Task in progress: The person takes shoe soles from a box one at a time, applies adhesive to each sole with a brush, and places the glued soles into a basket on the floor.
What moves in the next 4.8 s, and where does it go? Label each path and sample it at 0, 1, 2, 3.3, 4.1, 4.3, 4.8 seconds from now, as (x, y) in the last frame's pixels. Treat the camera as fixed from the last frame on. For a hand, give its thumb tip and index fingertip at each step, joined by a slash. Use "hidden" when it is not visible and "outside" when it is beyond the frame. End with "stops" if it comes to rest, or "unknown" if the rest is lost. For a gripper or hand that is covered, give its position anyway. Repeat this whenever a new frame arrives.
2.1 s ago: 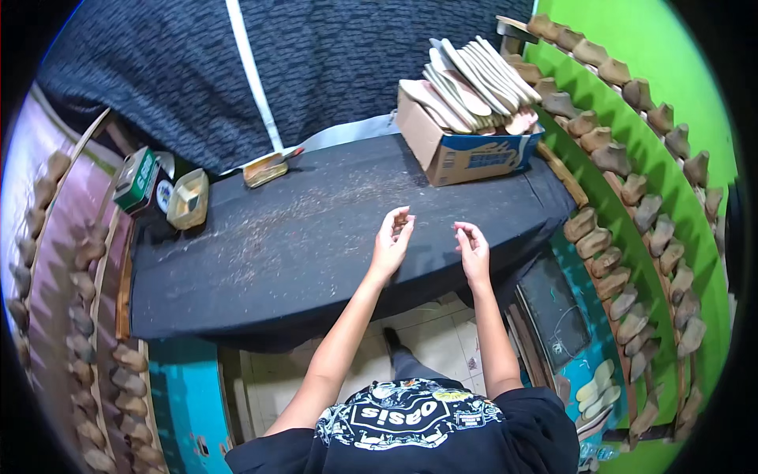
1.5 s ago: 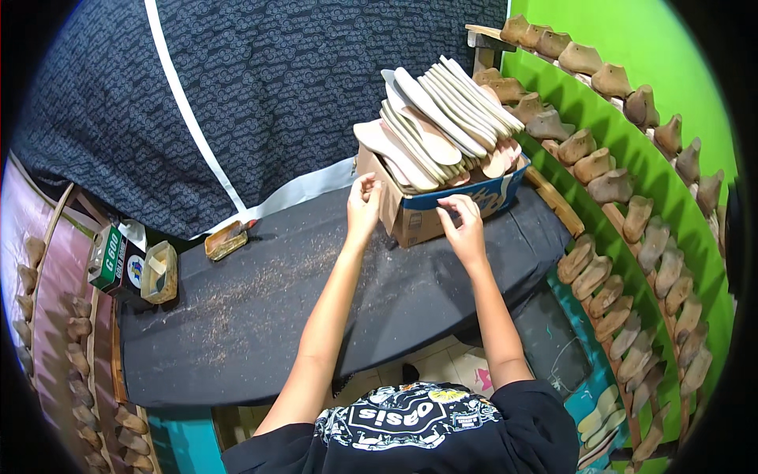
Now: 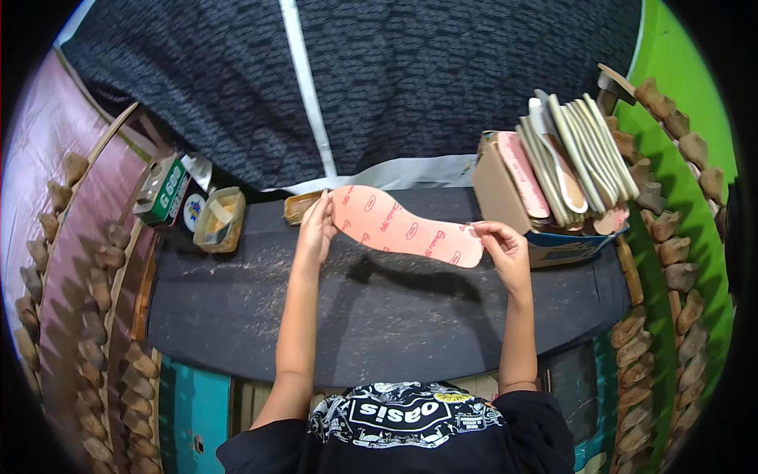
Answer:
pink printed shoe sole: (403, 231) (328, 289) (324, 299) stops
glue brush with red handle: hidden (327, 202) (321, 204) (279, 308) (271, 313) (285, 316) (269, 307)
left hand: (325, 194)/(342, 192) (273, 264)/(280, 263) (273, 276)/(276, 281) (270, 285)/(275, 284) stops
right hand: (485, 234)/(478, 227) (350, 195)/(359, 193) (362, 197)/(360, 194) (314, 320)/(312, 305) (300, 327)/(296, 314) (317, 327)/(315, 319) (297, 319)/(294, 307)

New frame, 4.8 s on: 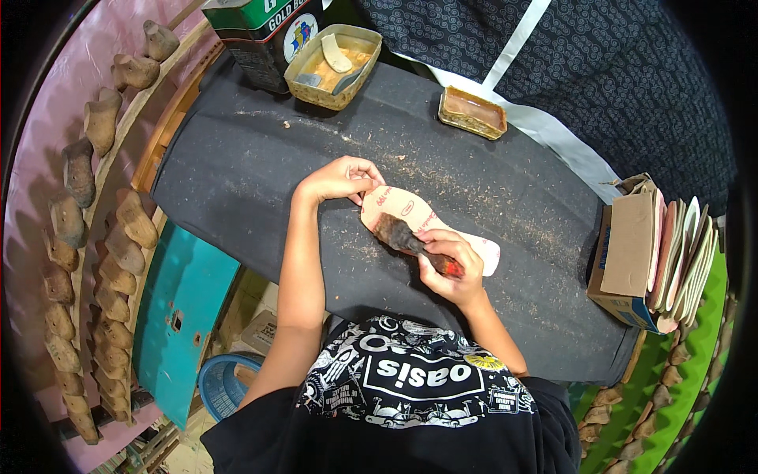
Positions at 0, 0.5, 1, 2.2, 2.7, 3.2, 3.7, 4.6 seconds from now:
glue brush with red handle: (416, 244) (466, 270) (437, 250) (471, 246) (449, 220) (474, 228) (462, 216) (471, 215)
right hand: (421, 259)/(433, 247) (472, 275)/(481, 268) (441, 263)/(454, 254) (480, 247)/(490, 241) (456, 221)/(482, 213) (484, 225)/(511, 210) (475, 214)/(500, 206) (485, 213)/(507, 210)

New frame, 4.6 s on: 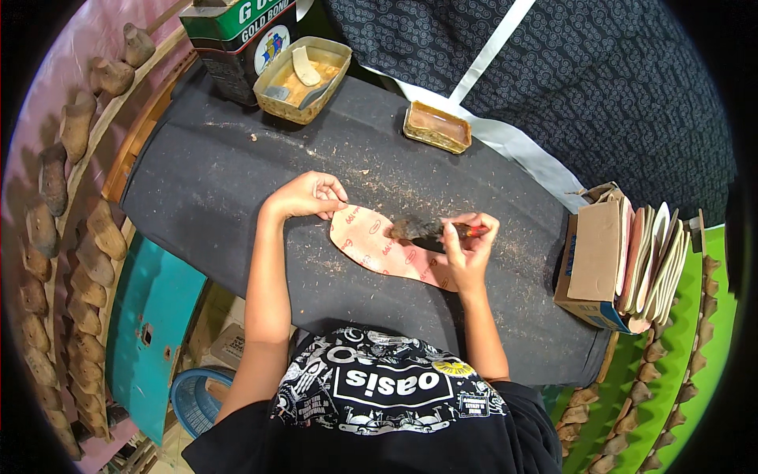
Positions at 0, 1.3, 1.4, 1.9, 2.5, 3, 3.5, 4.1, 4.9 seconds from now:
pink printed shoe sole: (390, 251) (391, 218) (385, 212) (377, 199) (378, 201) stops
glue brush with red handle: (434, 229) (477, 128) (484, 142) (421, 230) (437, 240) (443, 251) (427, 220) (459, 237) (466, 236)
left hand: (344, 207)/(343, 202) (345, 165)/(340, 152) (336, 158)/(332, 144) (321, 143)/(322, 135) stops
right hand: (448, 227)/(470, 223) (493, 131)/(510, 133) (503, 149)/(521, 151) (431, 239)/(458, 238) (444, 243)/(467, 245) (449, 249)/(470, 249) (437, 227)/(462, 226) (467, 232)/(490, 231) (478, 229)/(499, 225)

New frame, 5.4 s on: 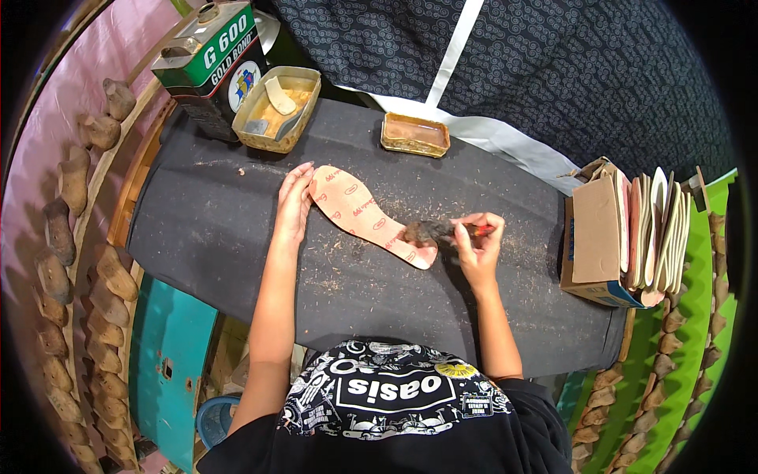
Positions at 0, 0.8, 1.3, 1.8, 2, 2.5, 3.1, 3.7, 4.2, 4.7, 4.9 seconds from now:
glue brush with red handle: (447, 231) (452, 244) (452, 243) (470, 237) (485, 164) (448, 134) (464, 259) (463, 267) (467, 252) (466, 250) (477, 250)
left hand: (308, 172)/(310, 164) (308, 173)/(311, 165) (306, 173)/(311, 164) (299, 172)/(310, 165) (291, 169)/(316, 163) (302, 173)/(341, 168) stops
right hand: (458, 227)/(477, 222) (457, 247)/(479, 242) (458, 248)/(480, 245) (487, 235)/(507, 235) (489, 170)/(509, 166) (457, 134)/(472, 130) (483, 259)/(502, 260) (479, 270)/(498, 269) (490, 252)/(505, 252) (492, 248)/(506, 247) (499, 248)/(511, 247)

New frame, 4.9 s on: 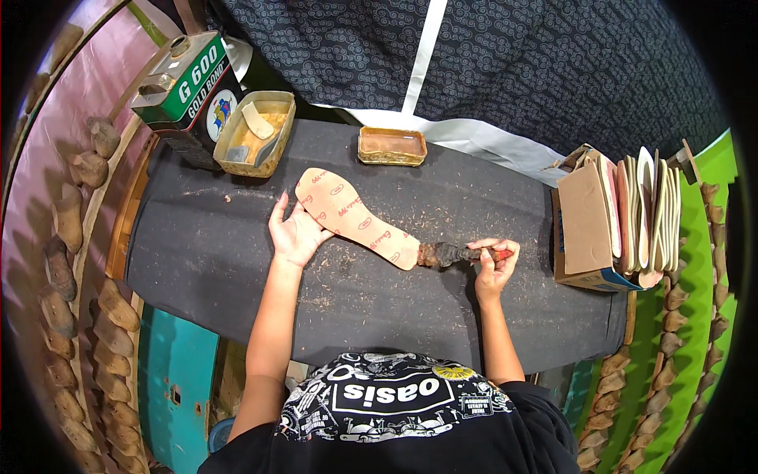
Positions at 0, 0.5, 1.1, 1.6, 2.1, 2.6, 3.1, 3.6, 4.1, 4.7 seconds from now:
pink printed shoe sole: (355, 220) (356, 222) (355, 221) (355, 219) (355, 217) (347, 234) (338, 253) (305, 352) (283, 450) (267, 466)
glue brush with red handle: (462, 254) (451, 255) (465, 239) (452, 234) (442, 154) (416, 148) stops
right hand: (484, 250)/(496, 246) (478, 248)/(490, 245) (490, 234)/(500, 232) (483, 226)/(491, 224) (468, 161)/(473, 158) (442, 150)/(452, 138) (422, 179)/(419, 168) (296, 322)/(287, 318) (246, 436)/(254, 437) (246, 456)/(248, 455)

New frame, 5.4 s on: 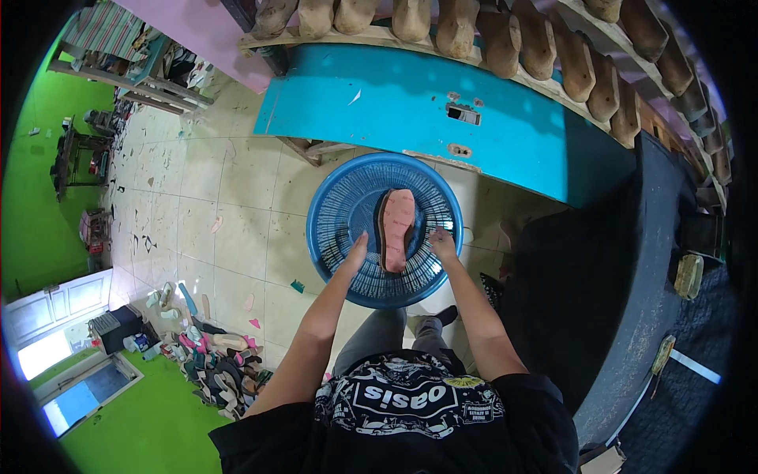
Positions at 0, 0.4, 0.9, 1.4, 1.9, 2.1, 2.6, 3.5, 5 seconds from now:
pink printed shoe sole: outside outside outside outside outside outside outside (626, 446) (631, 370)
left hand: (368, 230)/(368, 232) (397, 248)/(394, 244) (562, 307)/(572, 292) (600, 449)/(610, 445) outside outside outside/(605, 473) (663, 409)/(651, 422) (653, 333)/(649, 329)
right hand: (432, 233)/(436, 229) (446, 244)/(444, 252) (561, 327)/(561, 322) (584, 467)/(586, 464) outside outside outside (587, 473)/outside (658, 391)/(658, 387)

